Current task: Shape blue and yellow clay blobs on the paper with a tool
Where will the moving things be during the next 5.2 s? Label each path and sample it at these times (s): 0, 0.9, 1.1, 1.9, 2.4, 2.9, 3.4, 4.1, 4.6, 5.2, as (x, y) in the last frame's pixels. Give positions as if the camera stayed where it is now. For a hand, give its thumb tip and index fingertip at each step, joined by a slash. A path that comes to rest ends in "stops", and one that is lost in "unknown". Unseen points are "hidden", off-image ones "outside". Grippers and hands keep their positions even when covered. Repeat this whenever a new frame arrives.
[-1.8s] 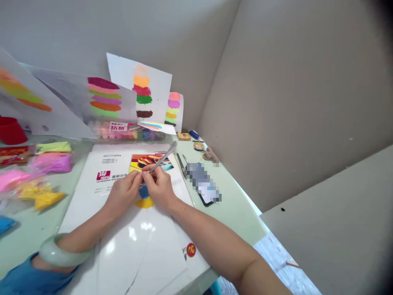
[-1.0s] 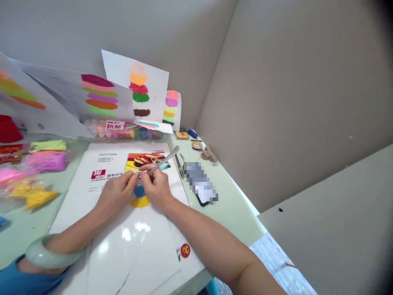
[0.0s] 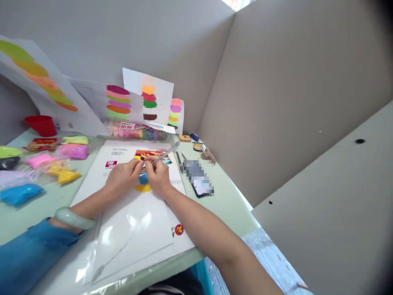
metal fork: (158, 159) (165, 161) (168, 161) stops
left hand: (142, 164)/(140, 169) (134, 176)/(137, 176) (136, 177)/(139, 173) stops
right hand: (147, 162)/(145, 160) (158, 164)/(156, 171) (164, 162)/(161, 168) (164, 161)/(160, 170) (165, 162)/(162, 170) stops

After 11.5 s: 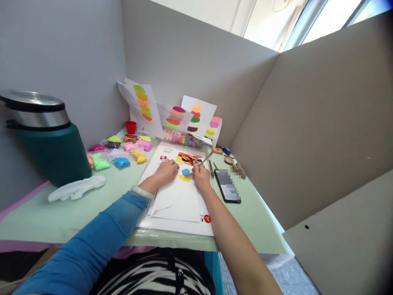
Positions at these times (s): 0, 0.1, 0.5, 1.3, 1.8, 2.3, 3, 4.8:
left hand: (177, 171)/(179, 169) (177, 171)/(179, 169) (177, 171)/(179, 170) (168, 169)/(175, 159) (173, 165)/(178, 156) (172, 167)/(180, 157) (173, 167)/(180, 158) (177, 166)/(180, 163)

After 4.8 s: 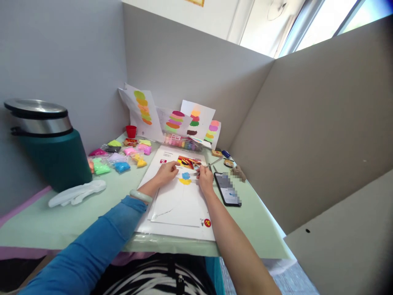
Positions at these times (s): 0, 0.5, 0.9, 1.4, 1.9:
metal fork: (206, 167) (200, 168) (203, 167) (198, 168) (195, 168)
right hand: (202, 165)/(197, 171) (192, 168)/(187, 169) (208, 161)/(201, 164) (203, 163)/(196, 166) (202, 163)/(196, 165)

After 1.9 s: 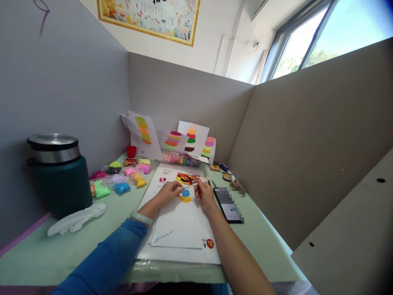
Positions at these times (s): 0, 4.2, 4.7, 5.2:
metal fork: (194, 185) (192, 194) stops
left hand: (182, 190)/(182, 189) (178, 191)/(174, 184) (177, 191)/(175, 184) (177, 188)/(175, 180)

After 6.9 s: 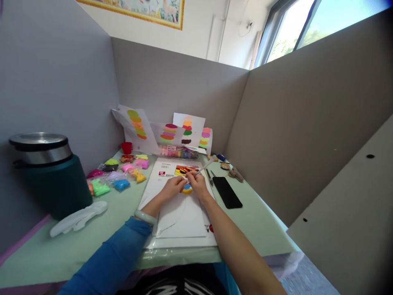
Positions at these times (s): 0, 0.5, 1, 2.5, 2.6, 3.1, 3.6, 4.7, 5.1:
left hand: (185, 181)/(183, 187) (177, 187)/(178, 183) (185, 192)/(177, 182) unknown
right hand: (189, 173)/(187, 177) (195, 176)/(194, 178) (197, 177)/(195, 179) (196, 178)/(195, 180) (195, 179)/(194, 180) (194, 180)/(194, 180) (192, 172)/(193, 185) (188, 172)/(185, 176) (191, 174)/(189, 178)

